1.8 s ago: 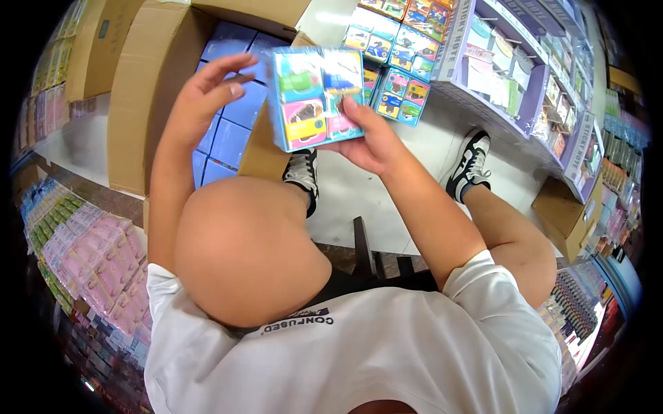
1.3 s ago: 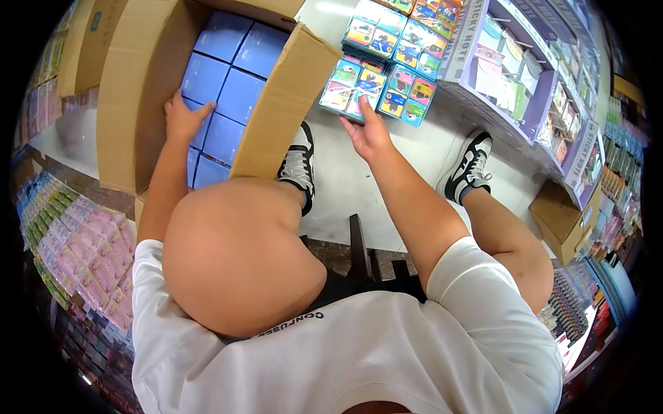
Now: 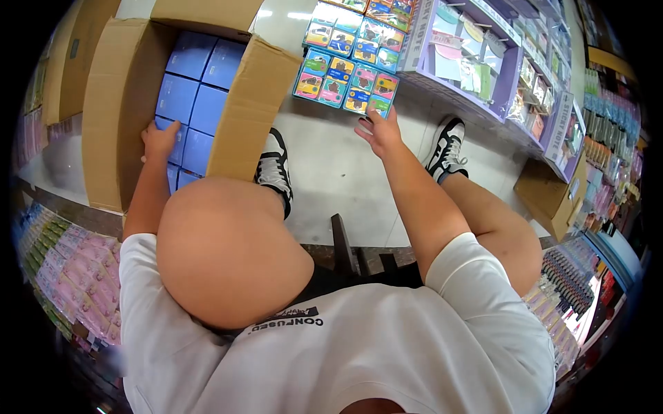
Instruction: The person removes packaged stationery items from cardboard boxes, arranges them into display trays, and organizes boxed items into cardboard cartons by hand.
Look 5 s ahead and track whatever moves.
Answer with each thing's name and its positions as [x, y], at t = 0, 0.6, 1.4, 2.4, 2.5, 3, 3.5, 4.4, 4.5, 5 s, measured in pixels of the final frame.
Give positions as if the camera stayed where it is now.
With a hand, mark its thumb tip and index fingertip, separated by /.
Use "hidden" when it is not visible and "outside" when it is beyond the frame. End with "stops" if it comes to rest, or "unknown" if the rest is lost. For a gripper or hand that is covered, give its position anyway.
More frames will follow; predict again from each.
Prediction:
purple-blue cartoon multipack: [171, 142] [171, 141] [167, 145] [126, 376] [185, 276] [414, 138] [403, 103] hidden hidden hidden
purple-blue cartoon multipack: [177, 98] [177, 98] [177, 98] [177, 98] [177, 98] [177, 98] [177, 97] [367, 115] [405, 127] [410, 105]
left hand: [178, 122]/[151, 124] [174, 125]/[156, 119] [170, 149]/[152, 134] [150, 190]/[144, 182] [221, 187]/[257, 207] [179, 112]/[167, 122] [175, 98]/[179, 101] [256, 76]/[237, 33] [218, 63]/[190, 49] [198, 52]/[204, 62]
right hand: [368, 107]/[383, 102] [366, 107]/[381, 100] [373, 112]/[375, 110] [249, 109]/[244, 84] [288, 106]/[289, 58] [424, 145]/[425, 138] [401, 105]/[414, 102] [411, 114]/[389, 89] [433, 131]/[413, 114] [421, 113]/[422, 109]

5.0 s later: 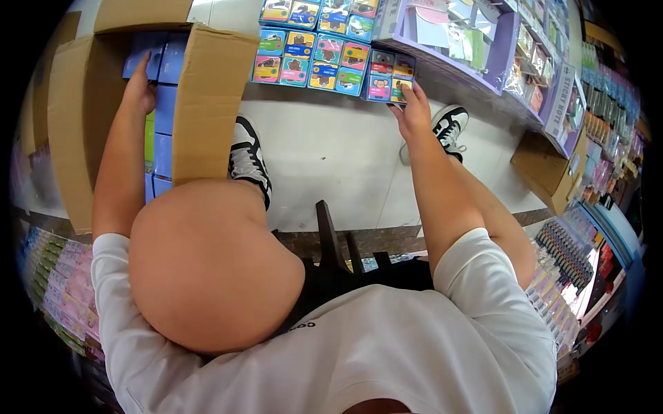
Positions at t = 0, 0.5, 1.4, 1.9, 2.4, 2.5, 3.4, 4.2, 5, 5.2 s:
purple-blue cartoon multipack: [144, 57] [145, 55] [124, 68] [386, 104] [431, 107] [425, 98] [422, 83] [422, 83] hidden hidden
purple-blue cartoon multipack: [165, 110] [165, 110] [165, 110] [165, 110] [164, 110] [164, 108] [153, 117] [437, 106] [428, 88] [427, 89]
purple-blue cartoon multipack: [173, 59] [173, 59] [173, 59] [173, 59] [173, 59] [173, 59] [173, 59] [176, 58] [154, 86] [165, 107]
left hand: [150, 51]/[159, 59] [137, 54]/[145, 59] [126, 75]/[121, 77] [293, 99]/[343, 87] [169, 114]/[151, 101] [175, 112]/[156, 97] [155, 130]/[129, 114] [175, 68]/[159, 69] [143, 97]/[118, 88] [172, 137]/[130, 111]
right hand: [404, 86]/[406, 80] [392, 85]/[404, 82] [415, 114]/[425, 112] [423, 112]/[399, 87] [442, 117]/[435, 113] [436, 108]/[431, 105] [389, 101]/[390, 96] [450, 121]/[446, 117] [440, 97]/[443, 94] [360, 77]/[321, 89]

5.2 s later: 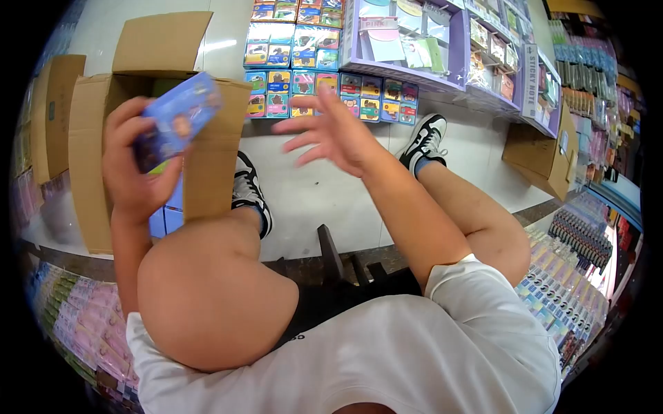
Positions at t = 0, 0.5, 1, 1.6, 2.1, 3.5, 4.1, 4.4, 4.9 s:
purple-blue cartoon multipack: [176, 121] [406, 111] [311, 147] [319, 101] [410, 104] stops
purple-blue cartoon multipack: [175, 196] [175, 188] [174, 181] [176, 188] [142, 138] [358, 97] stops
purple-blue cartoon multipack: [156, 223] [156, 223] [156, 223] [156, 223] [156, 223] [156, 223] [155, 208] [151, 199] [130, 163]
left hand: [180, 146]/[154, 118] [181, 100]/[159, 85] [188, 195]/[168, 177] [184, 188]/[165, 176] [144, 160]/[123, 136] [178, 210]/[148, 223] [143, 190]/[153, 204] [152, 187]/[156, 206] [137, 191]/[146, 141]
right hand: [311, 91]/[289, 109] [426, 133]/[414, 125] [333, 160]/[320, 142] [324, 128]/[320, 114] [418, 115]/[416, 117] [380, 103]/[355, 109] [367, 129]/[356, 144] [351, 133]/[346, 143] [201, 131]/[201, 140]

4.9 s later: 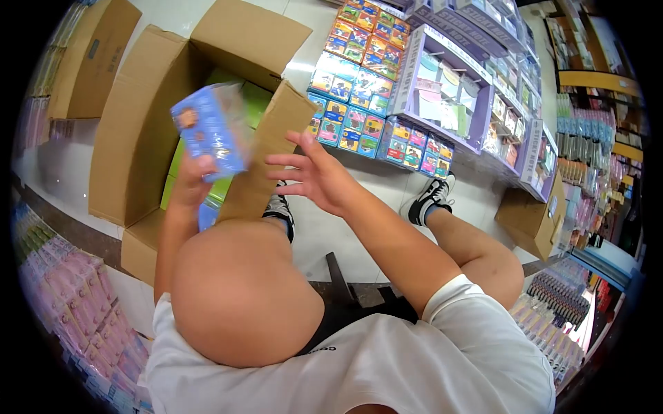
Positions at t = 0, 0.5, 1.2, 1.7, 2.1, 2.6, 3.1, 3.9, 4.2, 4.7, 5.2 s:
purple-blue cartoon multipack: [211, 131] [375, 109] [365, 125] stops
purple-blue cartoon multipack: [208, 215] [208, 215] [202, 211] [194, 172] [306, 133] [323, 103] [324, 114] stops
large open cardboard carton: [199, 143] [199, 143] [199, 143] [199, 143] [199, 143] [196, 143] [192, 135] [199, 123] stops
left hand: [209, 162]/[220, 119] [218, 145]/[213, 123] [209, 199]/[183, 196] [187, 159]/[171, 151] [274, 114]/[291, 76] [251, 147]/[244, 123] [249, 134]/[237, 111] [209, 122]/[181, 112] [198, 128]/[175, 110] [205, 123]/[192, 113] [204, 132]/[190, 109]
right hand: [304, 131]/[281, 140] [384, 106]/[398, 97] [355, 135]/[367, 106] [336, 126]/[354, 93] [334, 107]/[313, 86] [332, 95]/[343, 80] [328, 120]/[336, 89] [317, 138]/[325, 85] stops

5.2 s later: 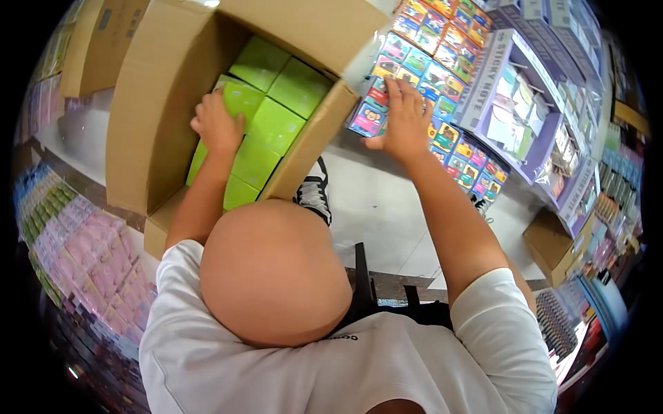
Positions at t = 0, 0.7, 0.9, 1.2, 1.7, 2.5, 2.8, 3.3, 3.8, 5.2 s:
lime green cartoon multipack: [238, 101] [230, 107] [250, 97] [469, 41] [414, 62] [410, 63] [407, 63] [417, 63] stops
lime green cartoon multipack: [260, 63] [260, 63] [261, 64] [261, 64] [262, 65] [269, 60] [272, 58] [272, 58] [259, 56] [453, 85]
large open cardboard carton: [236, 122] [236, 122] [236, 122] [236, 122] [236, 122] [236, 122] [236, 122] [253, 106] [240, 104] [244, 109]
left hand: [238, 116]/[221, 89] [234, 123]/[215, 100] [240, 128]/[236, 86] [380, 73]/[415, 54] [254, 78]/[239, 80] [252, 55]/[254, 58] [257, 51]/[262, 55] [254, 52]/[269, 54] [251, 52]/[249, 64] [299, 100]/[276, 80]
right hand: [370, 141]/[391, 80] [365, 126]/[399, 78] [411, 74]/[368, 74] [497, 38]/[494, 17] [420, 60]/[436, 49] [415, 64]/[430, 51] [415, 60]/[437, 50] [328, 84]/[351, 50] [329, 71]/[350, 37] [468, 73]/[468, 63]

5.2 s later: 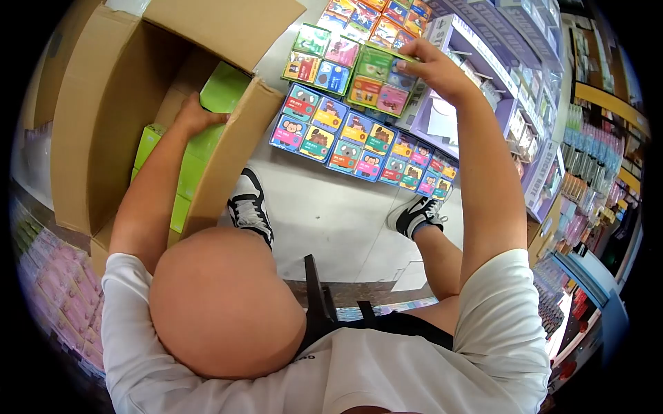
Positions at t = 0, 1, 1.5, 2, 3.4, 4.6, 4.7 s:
lime green cartoon multipack: [322, 60] [304, 68] [325, 46] [316, 63] [332, 64] stops
lime green cartoon multipack: [225, 89] [227, 92] [227, 92] [227, 94] [428, 19] [415, 42] [415, 41]
left hand: [225, 116]/[204, 97] [222, 105]/[206, 98] [219, 103]/[211, 99] [220, 104]/[206, 96] outside [381, 21]/outside [383, 5]/outside
right hand: [399, 66]/[400, 54] [292, 80]/[288, 40] [303, 18]/[339, 25] [311, 40]/[323, 30] outside [405, 31]/[418, 21] [406, 31]/[418, 23]

